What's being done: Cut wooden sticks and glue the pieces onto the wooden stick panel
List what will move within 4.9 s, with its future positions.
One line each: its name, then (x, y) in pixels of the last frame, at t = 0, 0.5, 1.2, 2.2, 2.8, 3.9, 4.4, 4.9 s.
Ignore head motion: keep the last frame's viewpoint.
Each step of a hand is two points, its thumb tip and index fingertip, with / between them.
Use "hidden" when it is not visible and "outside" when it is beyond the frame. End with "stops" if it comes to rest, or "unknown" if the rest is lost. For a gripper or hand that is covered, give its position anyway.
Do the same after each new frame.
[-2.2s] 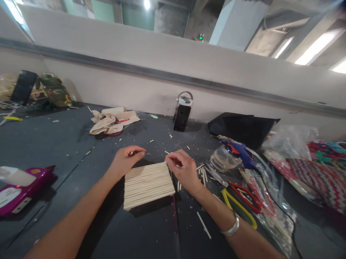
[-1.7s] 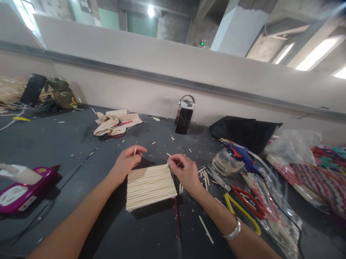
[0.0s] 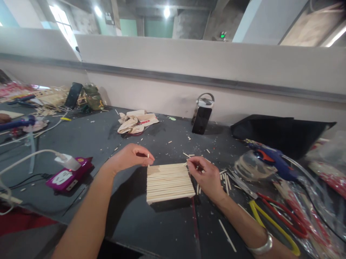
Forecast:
short wooden stick: (148, 159) (148, 159) (148, 159) (148, 159) (157, 150) (162, 152) stops
short wooden stick: (188, 163) (188, 162) (186, 162) (185, 162) (175, 163) (171, 167) (164, 162) (164, 161)
left hand: (153, 162)/(154, 162) (153, 162)/(153, 163) (153, 161)/(153, 163) (153, 162)/(153, 164) (161, 149)/(165, 148) (168, 157)/(164, 160) stops
right hand: (190, 163)/(188, 164) (190, 162)/(188, 164) (188, 160)/(186, 160) (188, 160)/(186, 161) (180, 157)/(178, 160) (172, 160)/(169, 158) (168, 164)/(164, 157) (168, 163)/(165, 158)

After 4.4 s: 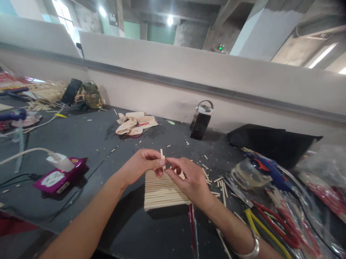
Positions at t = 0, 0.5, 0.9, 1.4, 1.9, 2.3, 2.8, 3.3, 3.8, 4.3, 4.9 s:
short wooden stick: (162, 158) (163, 158) (162, 159) (161, 159) (159, 157) (159, 155) (166, 162) (161, 152) (162, 149) (162, 149) (207, 162)
short wooden stick: (164, 167) (165, 166) (165, 167) (164, 167) (179, 164) (188, 161) hidden hidden hidden hidden hidden
short wooden stick: hidden hidden hidden hidden hidden hidden hidden hidden (197, 174) (197, 174) (207, 162)
left hand: (167, 162)/(166, 167) (167, 163)/(166, 166) (168, 165)/(166, 168) (166, 166)/(163, 170) (163, 164)/(160, 167) (164, 162)/(161, 166) (171, 169)/(165, 173) (167, 158)/(164, 161) (166, 155)/(166, 155) (166, 155)/(165, 154) (216, 168)/(214, 170)
right hand: (169, 169)/(165, 162) (169, 168)/(166, 163) (169, 170)/(165, 164) (168, 169)/(165, 165) (180, 159)/(176, 160) (196, 162)/(193, 166) (170, 165)/(167, 161) (197, 160)/(200, 163) (208, 178)/(203, 180) (208, 191)/(204, 194) (215, 170)/(214, 173)

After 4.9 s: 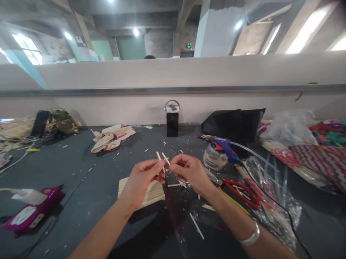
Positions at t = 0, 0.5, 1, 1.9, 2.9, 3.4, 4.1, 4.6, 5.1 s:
scissors with red and yellow handles: (231, 190) (231, 190) (231, 190) (226, 188) (185, 178) (179, 173) (196, 173) (199, 173) (201, 172)
short wooden stick: (160, 160) (162, 157) (160, 159) (189, 166) (159, 175) (160, 182) (180, 183) (182, 180) (184, 178)
short wooden stick: (166, 159) (163, 158) (163, 159) (191, 167) (162, 175) (163, 182) (184, 184) (186, 182) (187, 180)
left hand: (166, 163)/(169, 165) (167, 162)/(168, 163) (166, 164)/(167, 166) (196, 170)/(197, 175) (167, 180)/(168, 181) (166, 186)/(169, 189) (186, 182)/(188, 190) (188, 179)/(187, 187) (191, 177)/(189, 188)
right hand: (169, 165)/(172, 167) (165, 171)/(169, 169) (167, 171)/(167, 171) (239, 203)/(227, 184) (187, 183)/(182, 171) (180, 179)/(177, 168) (185, 179)/(189, 168) (186, 176)/(192, 167) (189, 176)/(194, 167)

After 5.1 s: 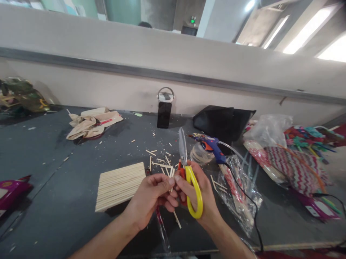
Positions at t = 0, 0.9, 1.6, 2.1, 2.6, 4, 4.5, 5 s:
scissors with red and yellow handles: (188, 173) (193, 174) (203, 190) (191, 207) stops
short wooden stick: (170, 179) (173, 184) (166, 173) (167, 174) (167, 175) (170, 176) stops
short wooden stick: (173, 181) (175, 184) (169, 174) (170, 175) (171, 176) (174, 178) stops
left hand: (177, 179)/(174, 189) (178, 182)/(178, 191) (169, 179)/(164, 189) (169, 180)/(160, 189) (168, 181)/(161, 189) stops
right hand: (175, 177)/(181, 167) (177, 177)/(185, 166) (198, 185)/(192, 179) (185, 225)/(181, 208) (184, 223)/(178, 198) (187, 226)/(176, 197) stops

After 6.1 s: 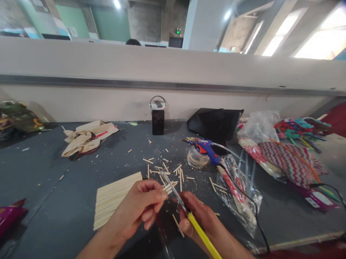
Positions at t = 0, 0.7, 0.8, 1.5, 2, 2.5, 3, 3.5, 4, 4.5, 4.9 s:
scissors with red and yellow handles: (190, 215) (190, 216) (190, 216) (192, 214) (201, 216) (206, 225) (204, 232) (217, 210) (210, 205) (219, 210) (219, 210)
short wooden stick: (168, 187) (168, 190) (168, 190) (167, 189) (172, 190) (177, 197) (175, 204) (163, 190) (150, 201) (162, 209) (165, 209)
left hand: (169, 194)/(161, 202) (169, 189)/(164, 202) (168, 188)/(165, 201) (166, 183)/(165, 196) (161, 185)/(171, 187) (182, 194)/(178, 207) (184, 202)/(179, 216) (166, 188)/(165, 203) (155, 214)/(156, 223) (167, 212)/(169, 221) (163, 229)/(168, 245)
right hand: (179, 222)/(175, 210) (181, 217)/(175, 210) (181, 217)/(176, 211) (181, 214)/(176, 205) (185, 212)/(180, 204) (186, 222)/(181, 216) (186, 228)/(180, 221) (203, 202)/(198, 193) (212, 200)/(208, 188) (184, 223)/(182, 225) (181, 219)/(178, 221)

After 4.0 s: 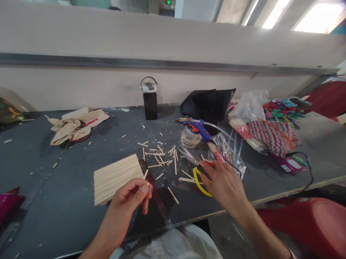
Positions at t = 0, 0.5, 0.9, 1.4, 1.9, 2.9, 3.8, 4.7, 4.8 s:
short wooden stick: (145, 176) (156, 182) (160, 180) (158, 177) (165, 177) (169, 176) (166, 180) (165, 176) (165, 176)
longer wooden stick: (173, 195) (173, 195) (169, 196) (170, 188) (169, 178) (172, 180) (168, 183) (168, 176) (168, 176)
left hand: (150, 185)/(152, 193) (161, 183)/(164, 191) (158, 196)/(163, 208) (155, 192)/(160, 203) (164, 194)/(166, 206) (169, 182)/(168, 187) (164, 183)/(165, 191) (169, 183)/(168, 190) (168, 182)/(168, 189)
right hand: (202, 172)/(199, 164) (178, 193)/(177, 195) (175, 190)/(172, 192) (167, 179)/(168, 186) (166, 172)/(169, 177) (167, 172)/(169, 178) (165, 173)/(165, 177) stops

